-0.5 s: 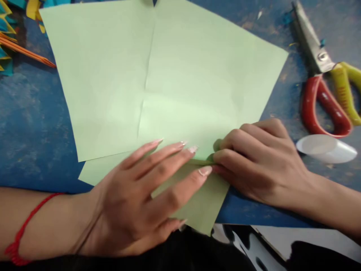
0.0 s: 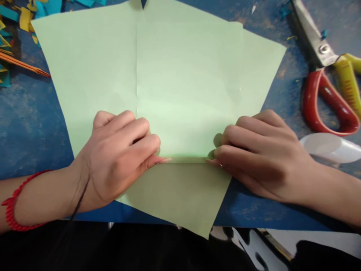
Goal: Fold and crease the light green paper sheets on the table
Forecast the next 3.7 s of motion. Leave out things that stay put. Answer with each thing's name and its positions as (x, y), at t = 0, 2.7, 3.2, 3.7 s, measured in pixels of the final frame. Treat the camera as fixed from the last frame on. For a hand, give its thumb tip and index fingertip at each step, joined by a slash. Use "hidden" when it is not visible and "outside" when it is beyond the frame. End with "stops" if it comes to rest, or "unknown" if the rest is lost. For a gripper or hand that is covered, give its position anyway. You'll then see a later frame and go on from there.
light green paper sheet: (180, 105) (270, 109) (292, 76) (177, 89)
right hand: (214, 151)/(225, 164) (222, 164)/(269, 158) (227, 138)/(232, 136) (212, 149)/(196, 134)

